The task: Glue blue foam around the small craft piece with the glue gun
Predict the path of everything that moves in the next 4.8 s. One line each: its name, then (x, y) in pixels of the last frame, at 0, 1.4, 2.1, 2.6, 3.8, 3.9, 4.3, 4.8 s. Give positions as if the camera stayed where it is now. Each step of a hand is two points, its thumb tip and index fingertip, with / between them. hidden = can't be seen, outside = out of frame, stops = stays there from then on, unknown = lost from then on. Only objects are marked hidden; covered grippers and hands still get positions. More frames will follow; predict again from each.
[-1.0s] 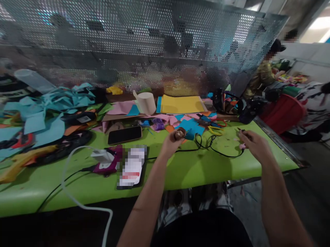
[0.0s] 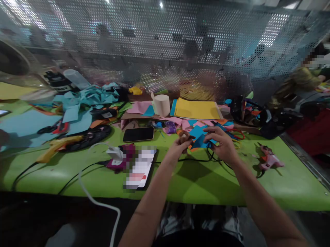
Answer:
left hand: (194, 140)/(193, 139) (196, 144)/(194, 136) (198, 143)/(192, 141) (201, 145)/(196, 140) (201, 145)/(193, 143) (202, 146)/(194, 143) (200, 145)/(193, 145) (202, 146)/(197, 145)
right hand: (210, 143)/(204, 144) (203, 143)/(203, 138) (199, 150)/(200, 146) (200, 145)/(203, 145) (198, 148)/(200, 148) (198, 148)/(199, 148) (199, 148)/(196, 145) (200, 149)/(200, 149)

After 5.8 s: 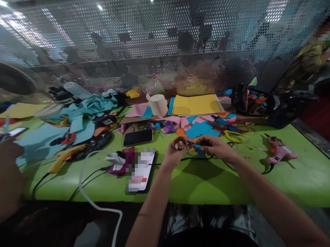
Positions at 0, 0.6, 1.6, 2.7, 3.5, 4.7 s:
small rolled craft piece with blue foam: (183, 145) (185, 142) (186, 143) (201, 140) stops
left hand: (196, 146)/(192, 145) (199, 142)/(192, 141) (196, 144)/(193, 140) (201, 149)/(199, 140) stops
right hand: (198, 149)/(197, 146) (199, 144)/(198, 145) (200, 145)/(202, 142) (204, 139)/(207, 136) (201, 142)/(204, 140) (200, 143)/(203, 141)

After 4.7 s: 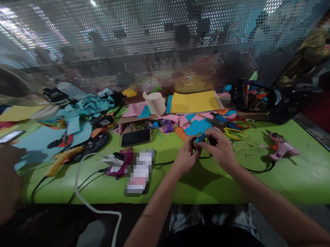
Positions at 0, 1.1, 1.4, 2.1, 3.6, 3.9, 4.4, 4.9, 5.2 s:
left hand: (200, 147)/(199, 141) (194, 141)/(197, 144) (195, 140)/(197, 143) (196, 143)/(199, 142) unknown
right hand: (198, 142)/(201, 140) (197, 142)/(198, 141) (197, 143)/(197, 141) (203, 138)/(194, 135) (201, 140)/(193, 137) (201, 140)/(195, 139) (200, 141)/(195, 134) (200, 140)/(198, 140) (199, 140)/(198, 141)

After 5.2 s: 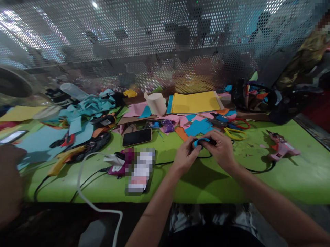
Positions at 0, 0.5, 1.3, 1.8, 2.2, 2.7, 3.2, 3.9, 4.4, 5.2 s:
small rolled craft piece with blue foam: (197, 143) (193, 139) (194, 139) (193, 141) (194, 144) (195, 145) (197, 145) (200, 148) (198, 148) (200, 150)
left hand: (200, 146)/(201, 144) (194, 142)/(196, 141) (196, 144)/(197, 141) (196, 145)/(196, 143) (198, 149)/(195, 141) (198, 151)/(196, 141) (198, 151)/(196, 141) (201, 155)/(200, 143) (200, 155)/(198, 144) (203, 158)/(199, 146)
right hand: (200, 140)/(199, 141) (198, 144)/(194, 145) (199, 144)/(197, 148) (198, 145)/(197, 146) (202, 143)/(198, 143) (199, 144)/(202, 139) (198, 145)/(205, 149) (202, 142)/(201, 143) (202, 146)/(196, 146) (202, 147)/(198, 149)

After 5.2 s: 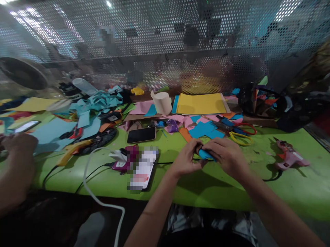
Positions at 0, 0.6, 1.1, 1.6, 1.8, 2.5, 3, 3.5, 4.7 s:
small rolled craft piece with blue foam: (204, 153) (207, 157) (208, 158) (206, 152) (200, 146) (198, 144) (198, 144) (197, 148) (194, 140)
left hand: (206, 161)/(203, 149) (207, 163)/(205, 153) (208, 163)/(205, 154) (207, 162)/(205, 152) (204, 154)/(201, 145) (202, 151)/(200, 144) (201, 151)/(200, 145) (202, 155)/(198, 143) (195, 145)/(195, 142)
right hand: (207, 150)/(203, 151) (206, 151)/(205, 152) (206, 151)/(202, 148) (207, 147)/(202, 147) (212, 141)/(206, 139) (204, 150)/(199, 150) (206, 147)/(203, 150) (207, 148)/(203, 146) (278, 154)/(279, 149)

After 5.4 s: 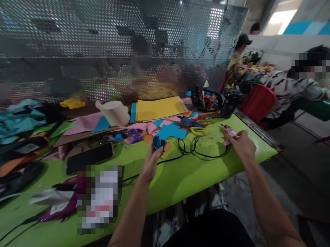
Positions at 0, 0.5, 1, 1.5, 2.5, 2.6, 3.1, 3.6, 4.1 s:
pink hot glue gun: (230, 134) (228, 129) (202, 134) (185, 139) stops
right hand: (228, 135)/(237, 135) (228, 134)/(236, 128) (206, 139)/(204, 137) (188, 145)/(193, 149) (185, 147)/(189, 148) (184, 146)/(188, 148) (184, 147)/(190, 150) stops

